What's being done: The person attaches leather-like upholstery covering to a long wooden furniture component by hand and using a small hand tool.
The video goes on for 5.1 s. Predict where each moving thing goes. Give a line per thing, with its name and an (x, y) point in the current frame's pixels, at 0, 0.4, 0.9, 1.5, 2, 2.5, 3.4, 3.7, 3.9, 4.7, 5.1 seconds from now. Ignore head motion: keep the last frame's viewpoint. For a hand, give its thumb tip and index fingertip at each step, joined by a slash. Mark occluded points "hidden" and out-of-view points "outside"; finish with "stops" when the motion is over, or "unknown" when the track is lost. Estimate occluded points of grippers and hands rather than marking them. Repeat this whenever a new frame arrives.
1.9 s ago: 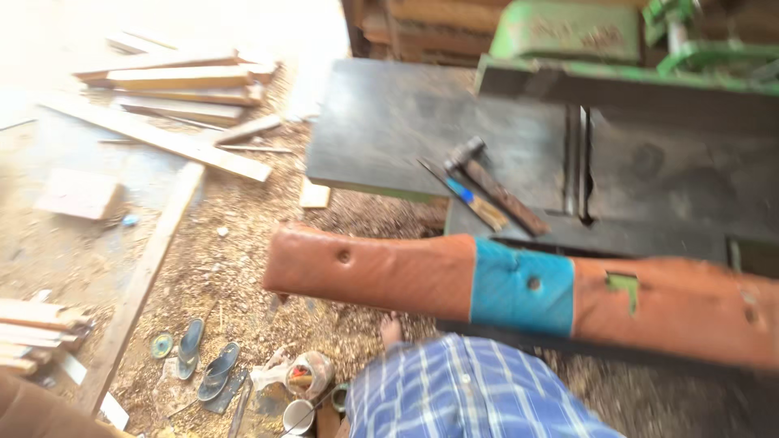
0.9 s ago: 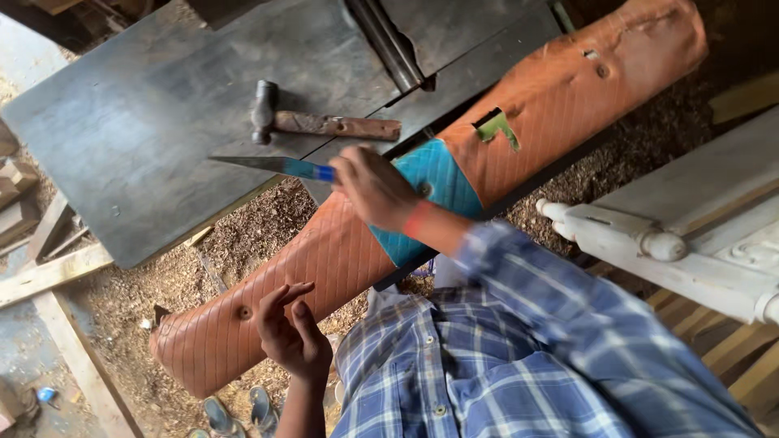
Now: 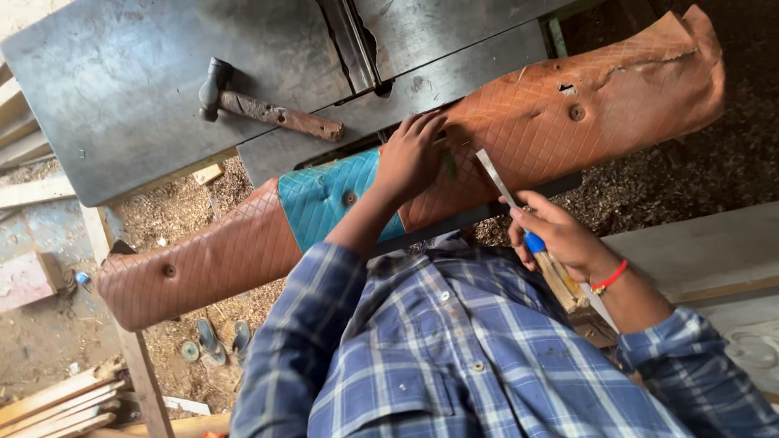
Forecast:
wooden-handled chisel with blue tape: (534, 241) (490, 214) (428, 186) (407, 182) (399, 179) (394, 174) (393, 185) (404, 205) (416, 211) (355, 185) (323, 171)
left hand: (447, 144)/(442, 115) (467, 133)/(464, 127) (454, 132)/(453, 128) (455, 136)/(448, 138) (455, 138)/(449, 141) (456, 140)/(450, 144) (453, 139)/(445, 145) (445, 124)/(445, 129) (421, 105)/(431, 116) (231, 149)/(246, 179) (202, 178)/(220, 210)
right hand: (515, 210)/(501, 205) (493, 197)/(488, 176) (468, 193)/(473, 172) (462, 190)/(472, 175) (456, 187)/(466, 173) (449, 182)/(453, 174) (441, 194)/(453, 168) (456, 210)/(468, 181) (469, 211)/(484, 181) (420, 217)/(427, 192) (410, 219)/(417, 191)

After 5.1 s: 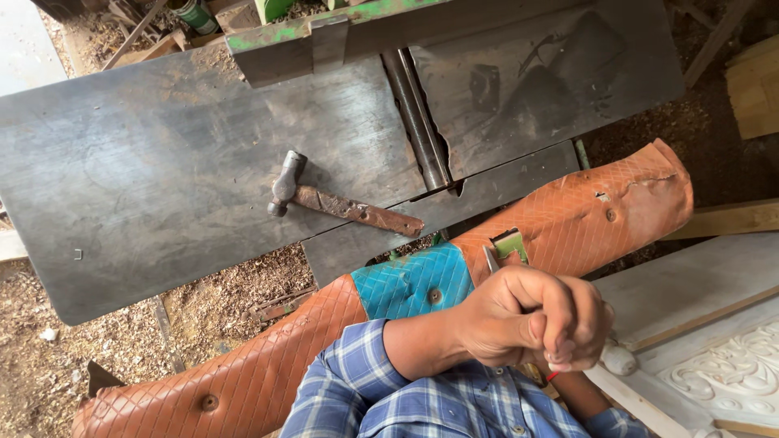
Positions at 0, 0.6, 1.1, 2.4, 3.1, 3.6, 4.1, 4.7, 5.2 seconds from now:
wooden-handled chisel with blue tape: (503, 281) (506, 284) (503, 276) hidden hidden (500, 262) (522, 276) (525, 280) (556, 279)
left hand: (534, 322)/(544, 353) (517, 362)/(533, 396) (516, 353)/(533, 386) (557, 315)/(567, 327) unknown
right hand: (498, 307)/(501, 280) (496, 298)/(500, 270) (497, 291)/(501, 262) (478, 292)/(483, 260) unknown

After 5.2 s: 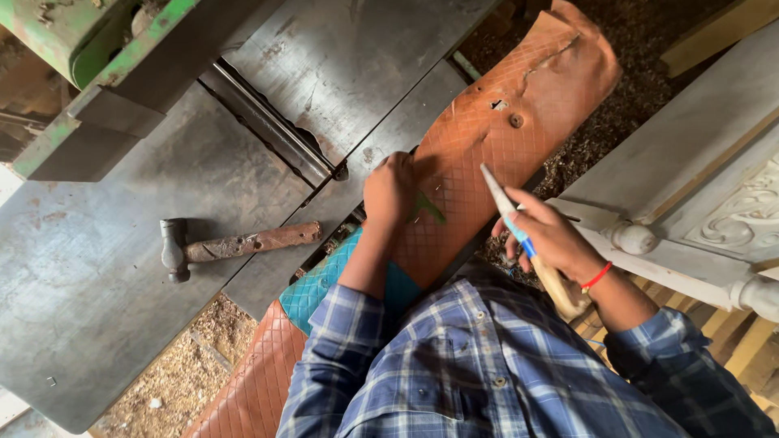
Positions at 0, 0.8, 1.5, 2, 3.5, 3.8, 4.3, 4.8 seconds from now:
wooden-handled chisel with blue tape: (527, 246) (497, 239) (500, 241) (493, 245) (475, 253) stops
left hand: (409, 163)/(407, 164) (435, 176)/(433, 186) (435, 168)/(425, 195) (427, 184)/(423, 192) (437, 183)/(423, 195) stops
right hand: (512, 217)/(502, 189) (472, 225)/(474, 191) (470, 225)/(475, 197) (463, 226)/(466, 195) (457, 232)/(456, 200) (459, 232)/(459, 200) (461, 233)/(460, 201) (464, 236)/(462, 206)

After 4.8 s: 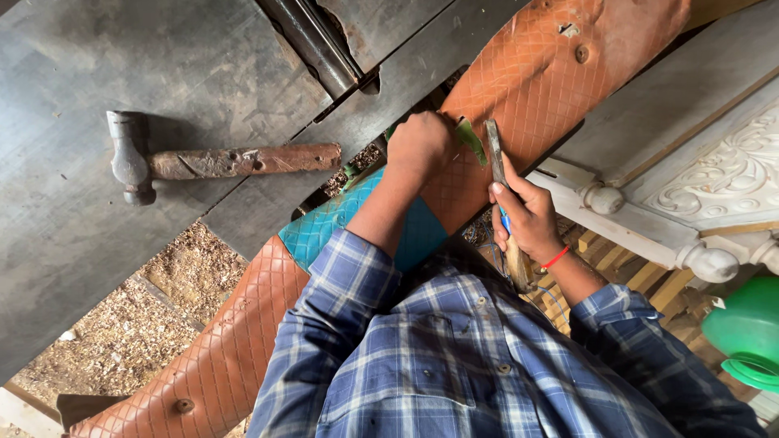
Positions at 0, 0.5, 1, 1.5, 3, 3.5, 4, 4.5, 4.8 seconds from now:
wooden-handled chisel with blue tape: (505, 213) (498, 212) (518, 220) (520, 216) (494, 216) (503, 216) (508, 226) (514, 216) (525, 213)
left hand: (462, 129)/(443, 140) (453, 126)/(439, 130) (450, 115)/(433, 131) (452, 118)/(431, 132) (453, 125)/(426, 129) (453, 135)/(429, 131) (440, 110)/(420, 128) (446, 107)/(437, 118) (446, 105)/(432, 118)
right hand: (496, 192)/(494, 155) (488, 173)/(487, 126) (503, 195)/(505, 157) (499, 188)/(500, 152) (477, 189)/(484, 153) (489, 187)/(482, 155) (493, 197)/(496, 160) (499, 185)/(495, 148) (516, 176)/(495, 149)

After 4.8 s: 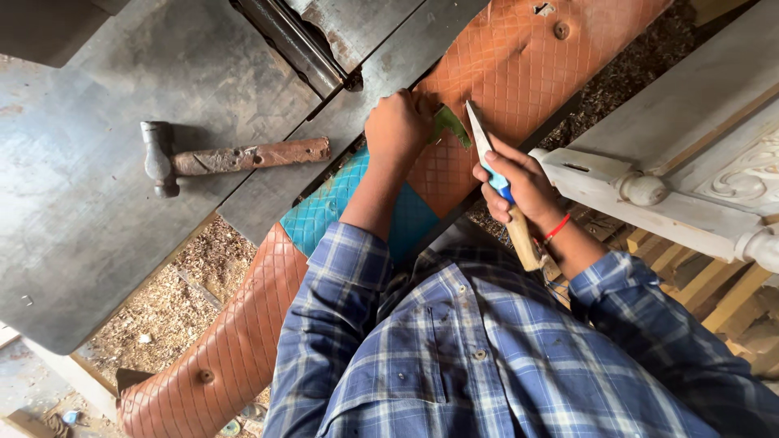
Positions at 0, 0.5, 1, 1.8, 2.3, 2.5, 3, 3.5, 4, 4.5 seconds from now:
wooden-handled chisel with blue tape: (505, 192) (504, 196) (559, 141) (547, 87) (549, 84) (544, 85) (547, 83) (548, 84) stops
left hand: (423, 96)/(413, 111) (418, 99)/(409, 101) (485, 109)/(480, 103) (492, 101)/(482, 91) (488, 101)/(483, 92) (491, 106)/(488, 89) (487, 107)/(483, 92) (481, 108)/(477, 92) (505, 102)/(492, 95) (505, 98)/(498, 91)
right hand: (488, 155)/(472, 133) (479, 170)/(489, 130) (544, 113)/(551, 68) (530, 66)/(515, 26) (532, 67)/(514, 26) (528, 69)/(513, 28) (531, 68)/(515, 28) stops

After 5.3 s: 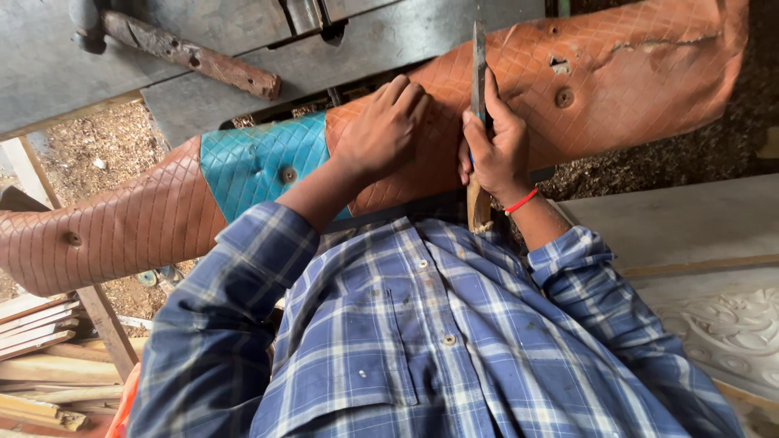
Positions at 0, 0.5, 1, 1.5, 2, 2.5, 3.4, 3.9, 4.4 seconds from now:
wooden-handled chisel with blue tape: (478, 142) (478, 144) (480, 145) (477, 153) (408, 249) (366, 257) (354, 247) (345, 240) (352, 234)
left hand: (423, 133)/(424, 110) (423, 132)/(425, 115) (374, 91)/(369, 81) (307, 49)/(316, 21) (337, 137)/(330, 114) (338, 136)/(319, 132) (336, 134)/(320, 134) stops
right hand: (467, 119)/(483, 67) (468, 121)/(484, 69) (471, 121)/(488, 68) (462, 126)/(474, 72) (381, 222)/(390, 174) (344, 216)/(368, 175) (334, 206)/(368, 175) (327, 201)/(353, 169) (338, 205)/(364, 171)

